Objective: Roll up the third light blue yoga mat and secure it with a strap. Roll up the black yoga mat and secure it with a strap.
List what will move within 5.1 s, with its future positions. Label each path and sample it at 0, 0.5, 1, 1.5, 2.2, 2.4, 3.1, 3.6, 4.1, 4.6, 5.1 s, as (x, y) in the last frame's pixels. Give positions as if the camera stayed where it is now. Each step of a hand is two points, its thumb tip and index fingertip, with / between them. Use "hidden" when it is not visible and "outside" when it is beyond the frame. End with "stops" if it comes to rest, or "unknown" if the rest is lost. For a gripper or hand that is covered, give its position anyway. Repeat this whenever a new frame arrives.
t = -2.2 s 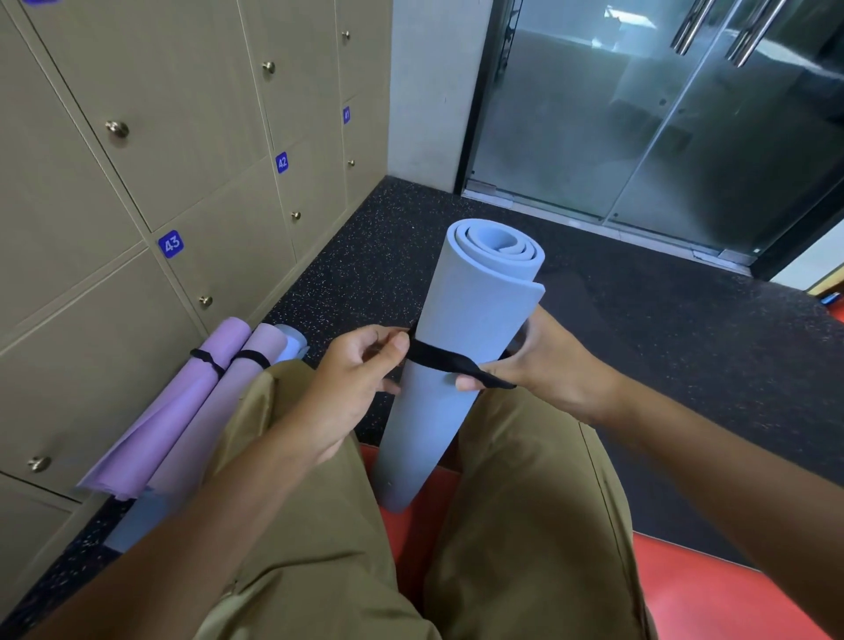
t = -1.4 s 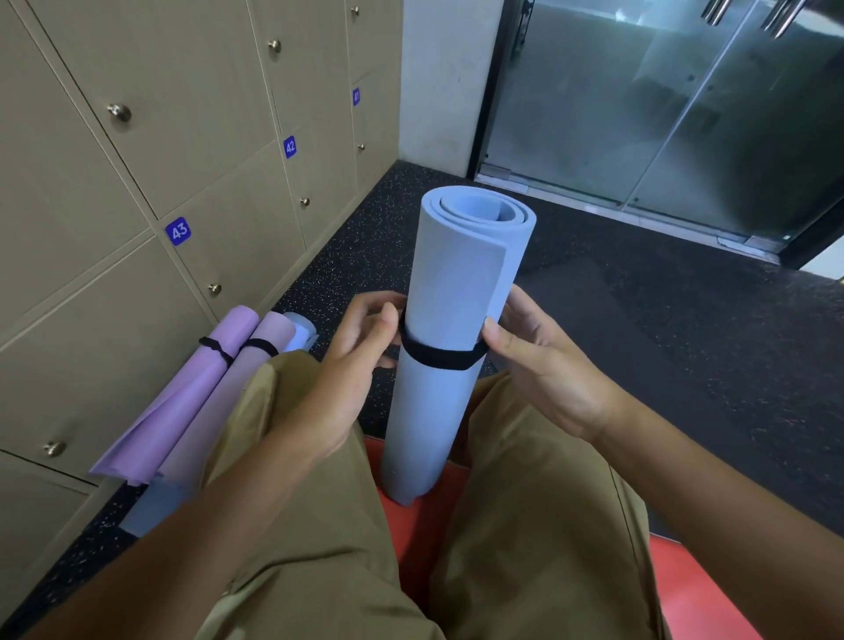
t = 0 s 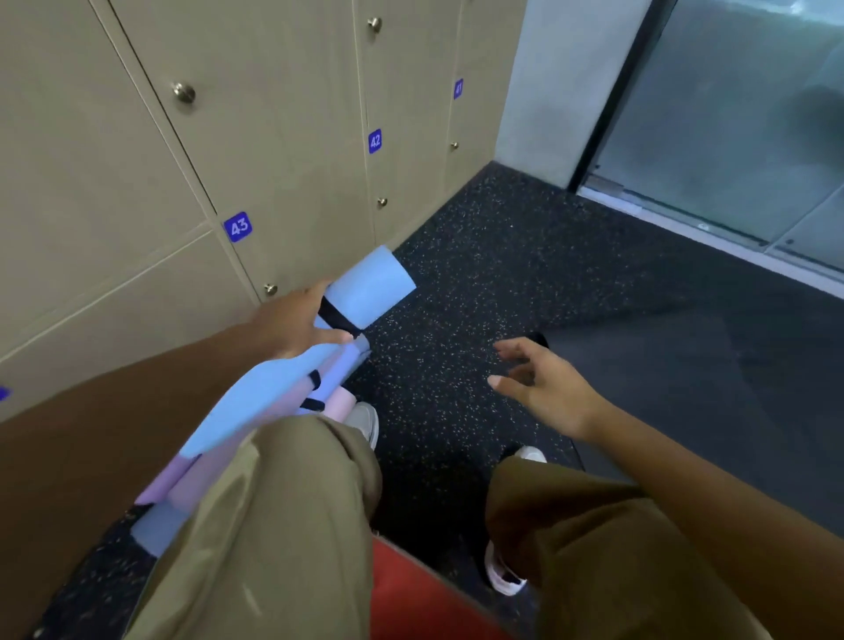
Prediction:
rolled light blue yoga mat: (293, 359) (246, 371) (193, 363) (219, 340) stops
black strap: (338, 318) (265, 360) (236, 323) stops
black yoga mat: (699, 409) (699, 409) (699, 409) (699, 409) (699, 409) (588, 352) (727, 405) outside outside outside outside
left hand: (354, 337)/(333, 286) (273, 366)/(251, 327) (302, 346)/(284, 317) (445, 352)/(437, 337) (484, 378)/(477, 369) (489, 381)/(482, 373) (596, 350)/(589, 336) (820, 367)/(826, 313) outside outside outside
right hand: (493, 378)/(494, 347) (440, 383)/(439, 363) (450, 385)/(449, 363) (535, 381)/(537, 365) (541, 399)/(542, 376) (539, 403)/(550, 377) (707, 356)/(696, 342) outside outside outside outside

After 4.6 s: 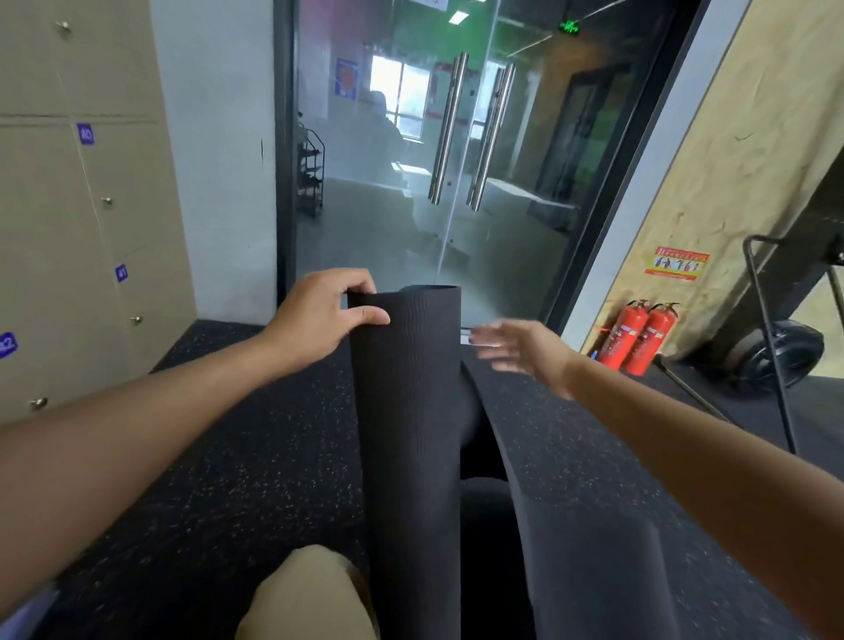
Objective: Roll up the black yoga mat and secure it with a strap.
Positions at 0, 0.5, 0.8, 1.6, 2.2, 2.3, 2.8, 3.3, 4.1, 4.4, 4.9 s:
black yoga mat: (422, 462) (357, 439) (320, 402) (267, 208) (164, 361) (113, 403) outside (95, 620) (32, 536) (57, 568) outside
left hand: (389, 318)/(371, 313) (327, 290)/(311, 286) (276, 240)/(256, 236) outside outside outside outside outside outside outside outside
right hand: (496, 328)/(472, 335) (391, 450)/(404, 411) (322, 462)/(382, 395) (320, 162)/(315, 129) (257, 328)/(256, 295) (233, 373)/(225, 336) (196, 580)/(155, 580) (283, 505)/(297, 453) (268, 513)/(265, 447) (283, 495)/(298, 414) outside

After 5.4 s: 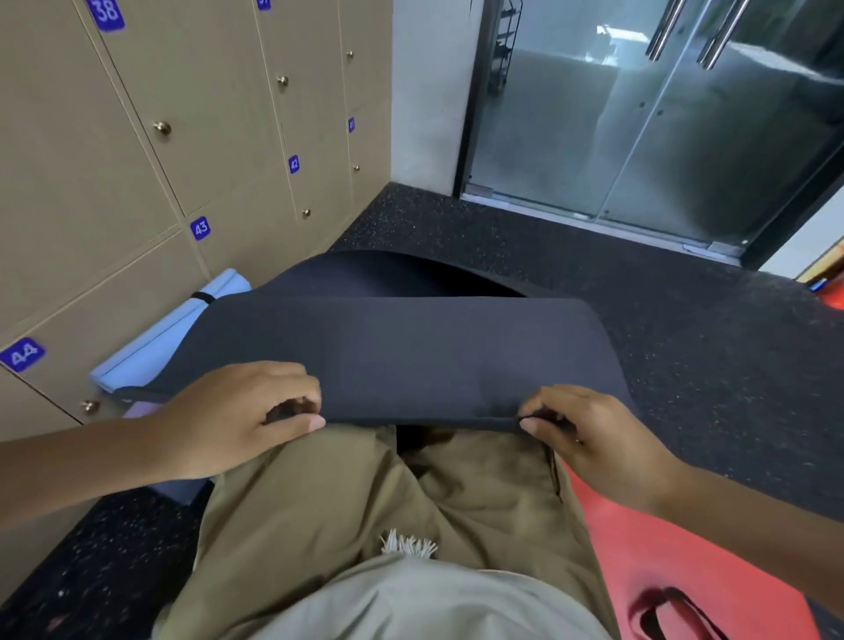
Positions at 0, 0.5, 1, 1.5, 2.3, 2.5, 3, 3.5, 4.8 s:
black yoga mat: (409, 356) (399, 348) (401, 342) (396, 346) (396, 351) (397, 349) (399, 344) (397, 340) (397, 332)
left hand: (320, 420)/(302, 426) (325, 379)/(303, 408) (308, 384)/(320, 385) (318, 399)/(307, 377) (347, 399)/(311, 403) (343, 384)/(304, 395) (345, 376)/(300, 370) (339, 375)/(318, 359) (352, 369)/(326, 361)
right hand: (525, 422)/(524, 427) (517, 387)/(512, 385) (497, 400)/(492, 380) (483, 410)/(491, 380) (470, 408)/(475, 394) (472, 396)/(478, 393) (469, 381)/(505, 390) (465, 377)/(491, 362) (466, 369)/(480, 364)

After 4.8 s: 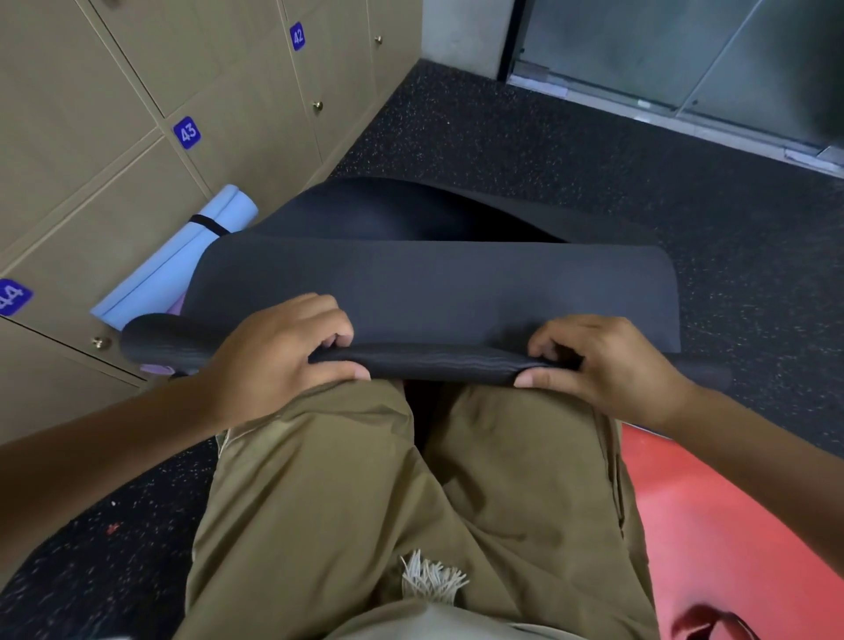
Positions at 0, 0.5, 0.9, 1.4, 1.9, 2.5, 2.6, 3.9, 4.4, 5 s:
black yoga mat: (429, 314) (432, 309) (437, 303) (425, 297) (427, 292) (426, 281) (426, 282) (440, 248) (442, 236) (445, 228)
left hand: (368, 366)/(335, 349) (368, 331)/(335, 342) (377, 322)/(339, 329) (371, 343)/(337, 320) (370, 311)/(337, 314) (379, 311)/(351, 286) (378, 310)/(352, 285) (396, 257)/(370, 252) (396, 213)/(379, 231) (408, 238)/(381, 230)
right hand: (519, 373)/(537, 358) (517, 333)/(541, 337) (516, 358)/(553, 323) (525, 325)/(544, 316) (522, 338)/(545, 297) (530, 292)/(533, 295) (528, 288)/(532, 293) (520, 228)/(532, 241) (509, 237)/(520, 238) (510, 208)/(520, 220)

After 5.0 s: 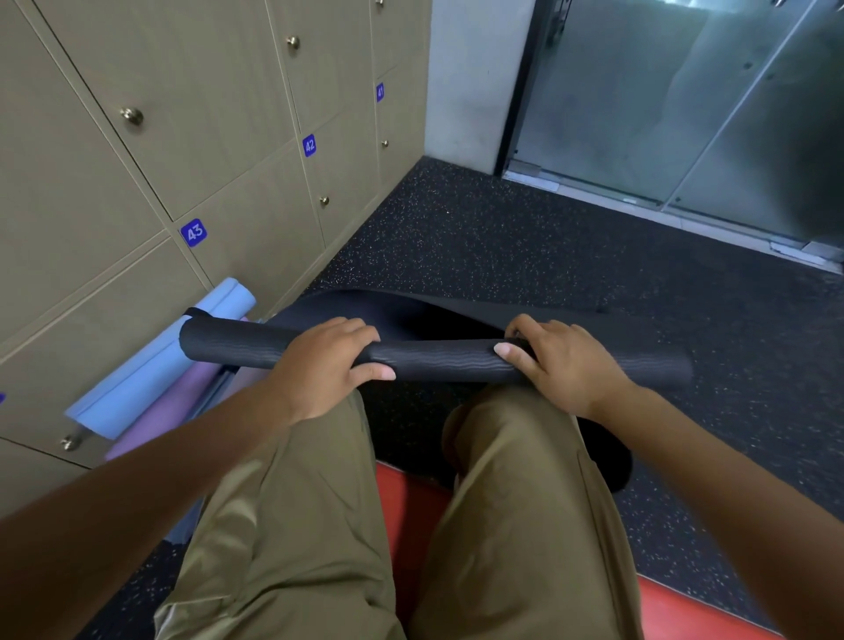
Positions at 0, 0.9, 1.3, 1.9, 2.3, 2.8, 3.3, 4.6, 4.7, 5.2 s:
black yoga mat: (435, 356) (437, 348) (442, 335) (459, 225) (477, 47) (440, 174) (425, 522) (419, 498) (421, 496) (418, 478)
left hand: (395, 371)/(369, 353) (396, 378)/(387, 318) (400, 349)/(397, 313) (416, 215)/(405, 187) (418, 1)/outside (350, 191)/(302, 92) (338, 622)/(319, 547) (388, 613)/(371, 500) (382, 607)/(370, 501) (386, 568)/(380, 487)
right hand: (502, 343)/(513, 346) (483, 328)/(501, 351) (485, 367)/(502, 318) (512, 239)/(528, 180) (573, 30)/outside (583, 211)/(630, 71) (604, 576)/(570, 504) (497, 593)/(512, 513) (498, 594)/(507, 507) (480, 543)/(515, 465)

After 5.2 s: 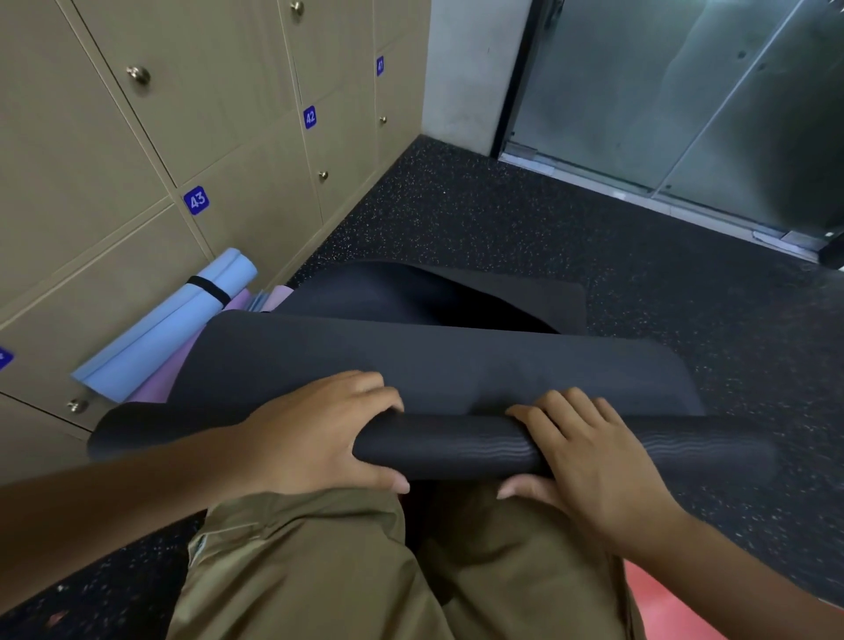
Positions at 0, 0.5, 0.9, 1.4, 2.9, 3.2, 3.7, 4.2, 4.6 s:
black yoga mat: (435, 420) (432, 403) (435, 386) (434, 372) (440, 319) (437, 318) (445, 307) (443, 300) (450, 249)
left hand: (411, 491)/(400, 428) (413, 455)/(395, 404) (417, 425)/(397, 387) (410, 409)/(392, 354) (423, 308)/(408, 288) (430, 361)/(399, 295) (438, 320)/(416, 300) (408, 328)/(396, 276) (413, 250)/(402, 207)
right hand: (493, 473)/(521, 413) (487, 421)/(509, 392) (476, 408)/(503, 380) (475, 373)/(495, 357) (474, 334)/(481, 307) (475, 311)/(477, 313) (484, 341)/(505, 296) (487, 325)/(497, 298) (512, 277)/(520, 205)

